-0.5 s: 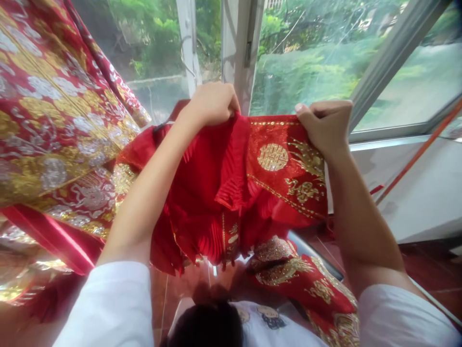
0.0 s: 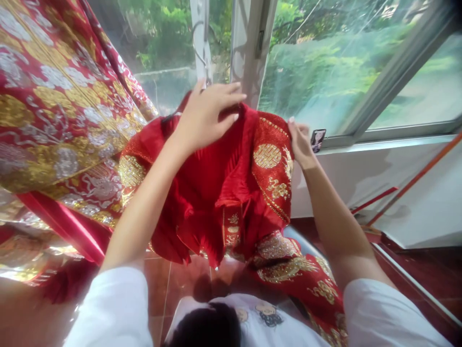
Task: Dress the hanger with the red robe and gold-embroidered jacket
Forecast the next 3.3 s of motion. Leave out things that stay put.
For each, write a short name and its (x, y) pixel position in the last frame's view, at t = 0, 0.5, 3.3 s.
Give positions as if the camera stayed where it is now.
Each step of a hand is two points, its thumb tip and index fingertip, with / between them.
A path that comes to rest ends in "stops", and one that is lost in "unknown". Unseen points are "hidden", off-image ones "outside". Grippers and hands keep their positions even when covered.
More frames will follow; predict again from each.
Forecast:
red pleated robe with gold embroidery: (213, 183) (210, 176) (220, 167)
left hand: (232, 123)/(242, 106) (182, 203)/(164, 192) (208, 224)/(212, 222)
right hand: (292, 115)/(294, 133) (279, 136)/(280, 147) (213, 238)/(212, 246)

